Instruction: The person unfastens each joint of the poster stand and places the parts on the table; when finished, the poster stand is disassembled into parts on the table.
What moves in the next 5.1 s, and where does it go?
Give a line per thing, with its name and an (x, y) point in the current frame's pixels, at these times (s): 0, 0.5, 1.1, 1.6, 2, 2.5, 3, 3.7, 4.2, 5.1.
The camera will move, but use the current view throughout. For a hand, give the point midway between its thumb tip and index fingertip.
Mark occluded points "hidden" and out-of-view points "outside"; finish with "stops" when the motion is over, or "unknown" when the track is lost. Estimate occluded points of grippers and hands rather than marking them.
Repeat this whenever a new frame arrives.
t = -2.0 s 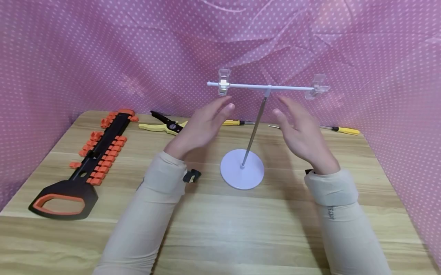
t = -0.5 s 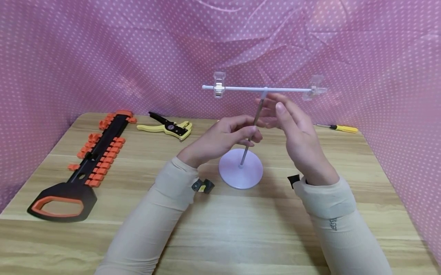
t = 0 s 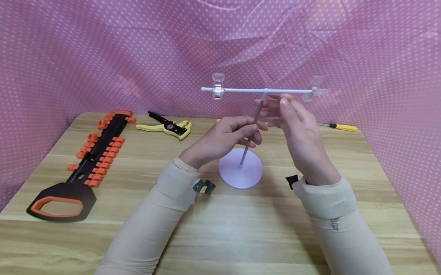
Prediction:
white crossbar with clear clips: (266, 91) (267, 95) (270, 98) (275, 104) (275, 103) (273, 105) (274, 105) (274, 105) (288, 99) (295, 95)
metal pole: (253, 131) (254, 133) (257, 135) (259, 139) stops
left hand: (257, 129) (258, 134) (258, 138) (260, 141) (259, 143) stops
right hand: (268, 99) (271, 96) (265, 103) (261, 116) (260, 113) (258, 115) (259, 115) (260, 120) (270, 109) (279, 100)

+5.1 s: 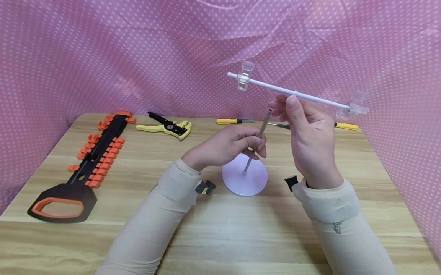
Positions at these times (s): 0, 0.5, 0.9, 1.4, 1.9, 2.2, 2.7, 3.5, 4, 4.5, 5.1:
white crossbar with clear clips: (295, 93) (284, 96) (275, 105) (268, 121) (268, 126) (266, 130) (267, 139) (267, 146) (267, 149) (267, 153) (267, 154)
right hand: (278, 98) (269, 99) (266, 107) (263, 120) (262, 123) (261, 126) (261, 135) (263, 145) (263, 149) (264, 152) (265, 154)

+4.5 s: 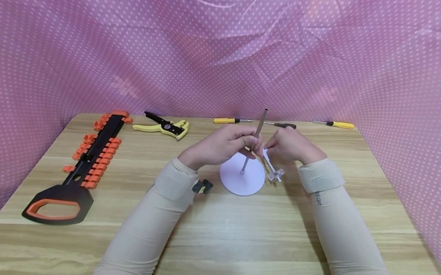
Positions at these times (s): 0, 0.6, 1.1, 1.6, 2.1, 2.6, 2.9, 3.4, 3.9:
right hand: (262, 151) (262, 153) (263, 153) (264, 153) (265, 153) (256, 140) (256, 130) (259, 115) (267, 111)

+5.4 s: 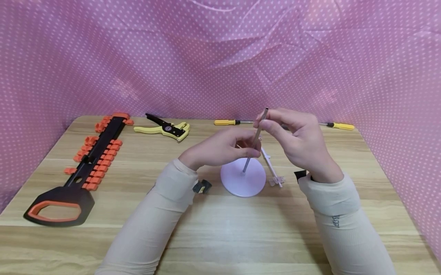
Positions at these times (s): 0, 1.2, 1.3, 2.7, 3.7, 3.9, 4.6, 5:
metal pole: (256, 140) (255, 141) (255, 141) (252, 141) (254, 140) (259, 134) (263, 134) (264, 134)
left hand: (256, 154) (243, 171) (243, 171) (244, 174) stops
right hand: (256, 125) (255, 126) (255, 126) (248, 131) (251, 128) (258, 120) (261, 118) (262, 118)

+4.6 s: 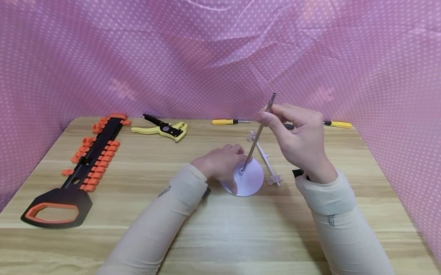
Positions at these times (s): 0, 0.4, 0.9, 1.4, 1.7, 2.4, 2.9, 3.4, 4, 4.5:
metal pole: (259, 132) (260, 132) (260, 133) (261, 133) (263, 134) (265, 133) (265, 134) (267, 135) (268, 137) (267, 140)
right hand: (258, 116) (258, 116) (258, 116) (259, 116) (261, 115) (262, 113) stops

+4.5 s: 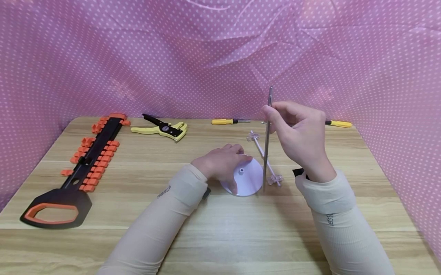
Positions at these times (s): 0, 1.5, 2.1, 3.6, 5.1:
metal pole: (267, 140) (271, 143) (272, 145) (274, 149) (278, 153)

